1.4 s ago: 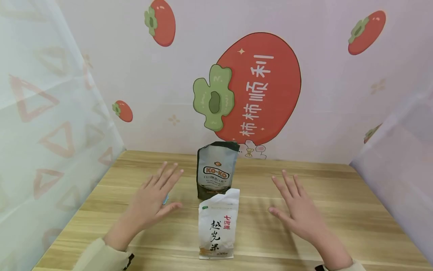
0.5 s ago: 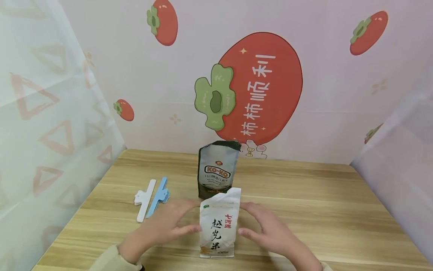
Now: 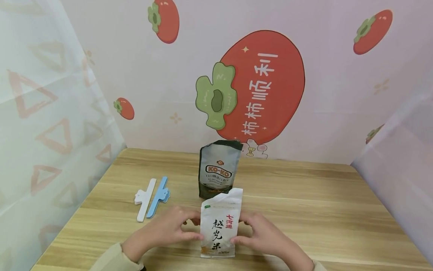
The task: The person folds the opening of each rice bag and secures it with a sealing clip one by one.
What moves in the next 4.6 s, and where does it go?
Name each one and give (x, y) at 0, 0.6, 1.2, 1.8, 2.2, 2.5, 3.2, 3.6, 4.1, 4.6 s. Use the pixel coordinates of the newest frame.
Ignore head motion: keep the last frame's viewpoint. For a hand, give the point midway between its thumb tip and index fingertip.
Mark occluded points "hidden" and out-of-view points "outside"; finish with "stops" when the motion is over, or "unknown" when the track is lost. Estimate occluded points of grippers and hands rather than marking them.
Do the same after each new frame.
white rice bag: (220, 225) (221, 225) (233, 225) (248, 225) (258, 224) (264, 222) (270, 222) stops
left hand: (204, 232) (204, 234) (216, 234) (231, 233) (241, 232) (247, 229) (256, 219) (261, 195) (270, 194) (272, 198)
right hand: (227, 234) (228, 235) (239, 235) (256, 236) (267, 234) (273, 233) (282, 221) (286, 197) (281, 194) (277, 197)

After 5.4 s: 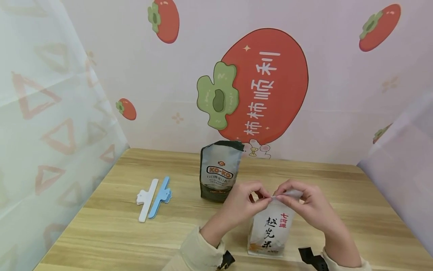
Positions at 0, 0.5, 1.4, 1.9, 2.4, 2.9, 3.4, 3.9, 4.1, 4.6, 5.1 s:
left hand: (272, 202) (271, 203) (270, 198) (272, 206) (267, 206) (265, 207) (264, 207) (271, 203) (273, 203) (274, 204) (270, 208)

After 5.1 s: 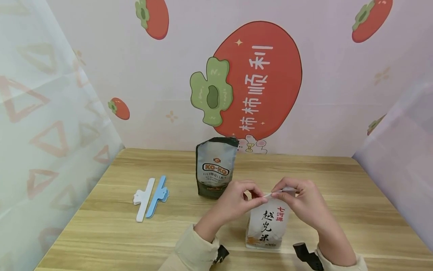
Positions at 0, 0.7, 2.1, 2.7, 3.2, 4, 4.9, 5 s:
left hand: (266, 203) (262, 205) (257, 208) (234, 211) (171, 195) (138, 192) (138, 196) (138, 197)
right hand: (273, 197) (274, 198) (271, 204) stops

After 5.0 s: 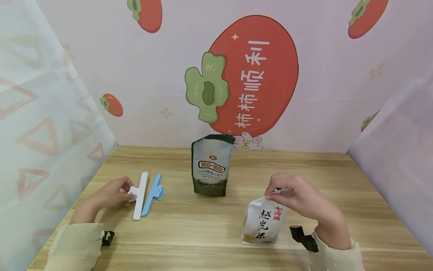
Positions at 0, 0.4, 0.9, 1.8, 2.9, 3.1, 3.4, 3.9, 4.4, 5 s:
white sealing clip: (139, 195) (136, 199) (136, 195) (144, 179) (169, 190) (177, 193) (189, 197) (211, 202) (226, 207) (231, 204)
left hand: (133, 196) (135, 190) (136, 189) (143, 177) (168, 190) (178, 192) (190, 197) (212, 205) (227, 211) (232, 210)

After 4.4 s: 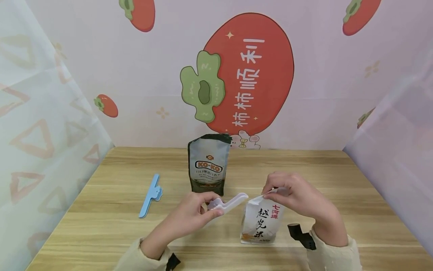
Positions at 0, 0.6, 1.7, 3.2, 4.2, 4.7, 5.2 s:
white sealing clip: (223, 207) (228, 205) (234, 206) (237, 205) (242, 202) (245, 201) (249, 199)
left hand: (225, 211) (230, 210) (237, 209) (239, 208) (244, 206) (248, 204) (252, 202)
right hand: (265, 201) (265, 201) (264, 201) (281, 201) (281, 202) (278, 202) (276, 203)

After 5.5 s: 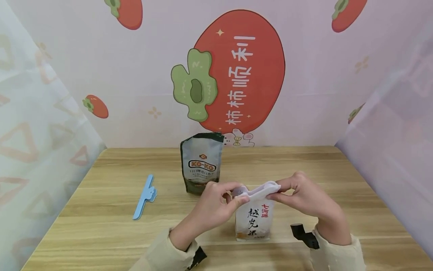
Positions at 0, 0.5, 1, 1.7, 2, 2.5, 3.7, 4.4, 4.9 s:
white rice bag: (255, 213) (255, 213) (256, 212) (257, 210) (256, 208) (257, 208) (261, 200) (264, 186) (265, 177)
white sealing clip: (249, 194) (253, 193) (256, 190) (259, 187) (258, 184) (258, 184) (261, 176) (264, 162) (265, 155)
left hand: (249, 198) (255, 195) (256, 193) (250, 193) (247, 195) (243, 212) (249, 209) (252, 195) (253, 188)
right hand: (267, 200) (267, 200) (268, 200) (267, 207) (264, 212) (264, 218) (265, 213) (268, 200) (269, 191)

